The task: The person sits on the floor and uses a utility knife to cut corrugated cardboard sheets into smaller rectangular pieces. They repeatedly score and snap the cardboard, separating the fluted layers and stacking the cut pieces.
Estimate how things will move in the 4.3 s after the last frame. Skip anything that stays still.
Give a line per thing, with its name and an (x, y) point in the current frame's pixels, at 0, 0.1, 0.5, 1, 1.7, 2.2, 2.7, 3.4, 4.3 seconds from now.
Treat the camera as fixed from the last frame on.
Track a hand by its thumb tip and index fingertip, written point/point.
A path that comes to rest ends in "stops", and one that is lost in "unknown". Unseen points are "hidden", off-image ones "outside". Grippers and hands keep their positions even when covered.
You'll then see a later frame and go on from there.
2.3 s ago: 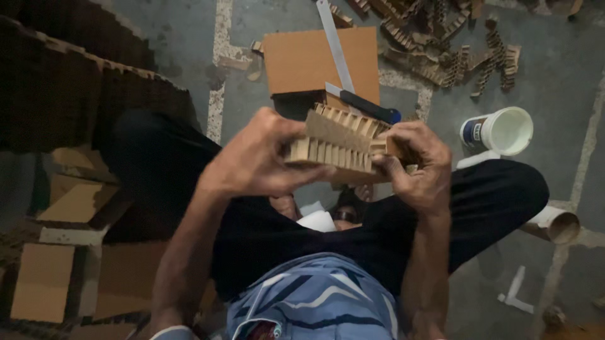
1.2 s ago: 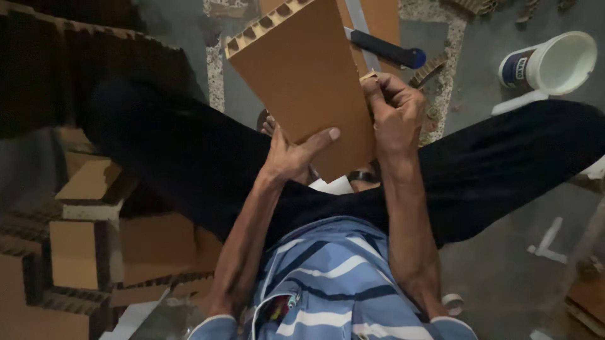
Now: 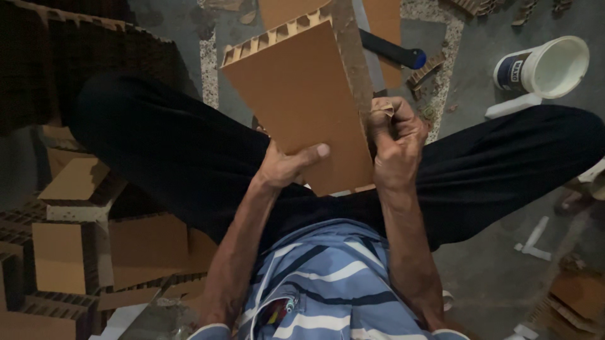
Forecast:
folded honeycomb cardboard piece: (302, 104) (302, 106) (289, 96) (306, 99) (300, 102) (315, 100) (310, 98) (304, 104) (257, 93)
honeycomb cardboard strip: (383, 111) (387, 114) (373, 110) (392, 109) (390, 122) (401, 136) (405, 139) (410, 197) (402, 267)
left hand: (322, 151)/(325, 127) (322, 151)/(324, 126) (305, 143)/(311, 117) (340, 172)/(342, 153) (327, 170)/(332, 142) (334, 173)/(335, 138) (326, 160)/(331, 132) (308, 152)/(320, 123) (273, 133)/(285, 112)
right hand: (374, 110)/(370, 119) (378, 108)/(375, 123) (364, 138)/(376, 104) (382, 122)/(376, 112) (387, 144)/(390, 115) (382, 148)/(385, 136) (381, 150)/(389, 130) (354, 192)/(410, 131) (391, 255)/(376, 240)

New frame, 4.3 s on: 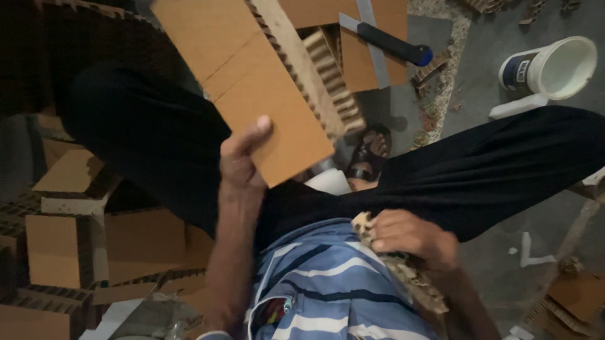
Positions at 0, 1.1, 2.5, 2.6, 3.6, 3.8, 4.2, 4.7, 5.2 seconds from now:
folded honeycomb cardboard piece: (255, 85) (376, 125) (378, 146) (388, 143) (26, 243) (40, 235) (67, 221) stops
honeycomb cardboard strip: (402, 266) hidden (457, 120) (519, 110) hidden hidden hidden hidden hidden
black and blue utility knife: (391, 43) (391, 43) (391, 43) (391, 43) (391, 43) (391, 43) (373, 41) outside outside
left hand: (272, 127)/(284, 105) (349, 151)/(337, 138) (371, 204)/(375, 165) (368, 201)/(372, 166) (156, 286)/(111, 293) (129, 268)/(72, 276) (314, 79)/(286, 8) (311, 27)/outside (312, 25)/outside
right hand: (391, 254)/(376, 238) (425, 108)/(436, 92) (505, 114)/(472, 100) (588, 95)/(533, 78) (176, 296)/(157, 250) (209, 265)/(192, 231) (379, 53)/(388, 12) (364, 9)/outside outside

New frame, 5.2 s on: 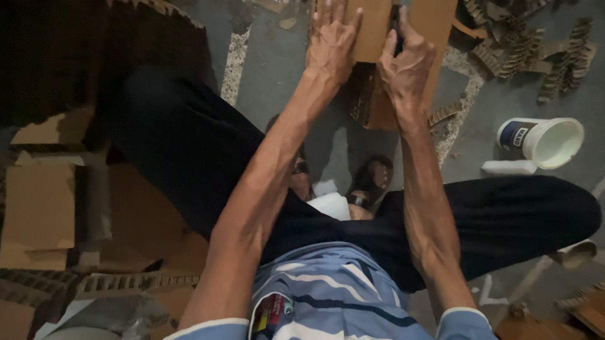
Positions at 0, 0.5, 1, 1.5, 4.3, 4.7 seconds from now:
black and blue utility knife: (398, 38) (392, 33) (392, 32) (393, 35) (386, 130) (385, 130)
left hand: (345, 53)/(359, 7) (344, 56)/(360, 6) (356, 60)/outside (355, 57)/outside (368, 74)/(350, 55) (369, 77)/(352, 58)
right hand: (396, 32)/(406, 5) (390, 27)/outside (391, 7)/outside (397, 14)/outside (374, 128)/(382, 109) (374, 127)/(381, 108)

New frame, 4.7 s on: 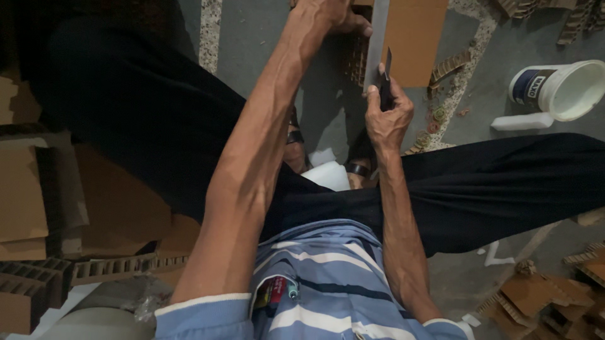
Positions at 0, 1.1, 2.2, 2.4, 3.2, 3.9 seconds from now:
black and blue utility knife: (385, 90) (384, 91) (386, 92) (386, 92) (386, 91) (405, 88)
steel ruler: (376, 42) (374, 44) (375, 46) (375, 46) (376, 42) (374, 59)
left hand: (369, 28)/(350, 6) (366, 30)/(343, 1) (365, 30)/(345, 6) (366, 28)/(346, 10) (371, 26)/outside (377, 8)/outside
right hand: (373, 88)/(381, 64) (371, 90)/(379, 66) (372, 89)/(379, 65) (372, 89)/(379, 66) (373, 90)/(382, 66) (395, 77)/(392, 66)

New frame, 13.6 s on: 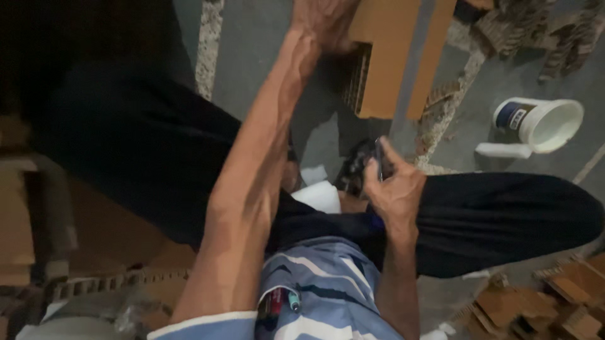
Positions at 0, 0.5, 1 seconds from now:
black and blue utility knife: (379, 170) (391, 11) (391, 10)
right hand: (376, 157)/(389, 133) outside outside

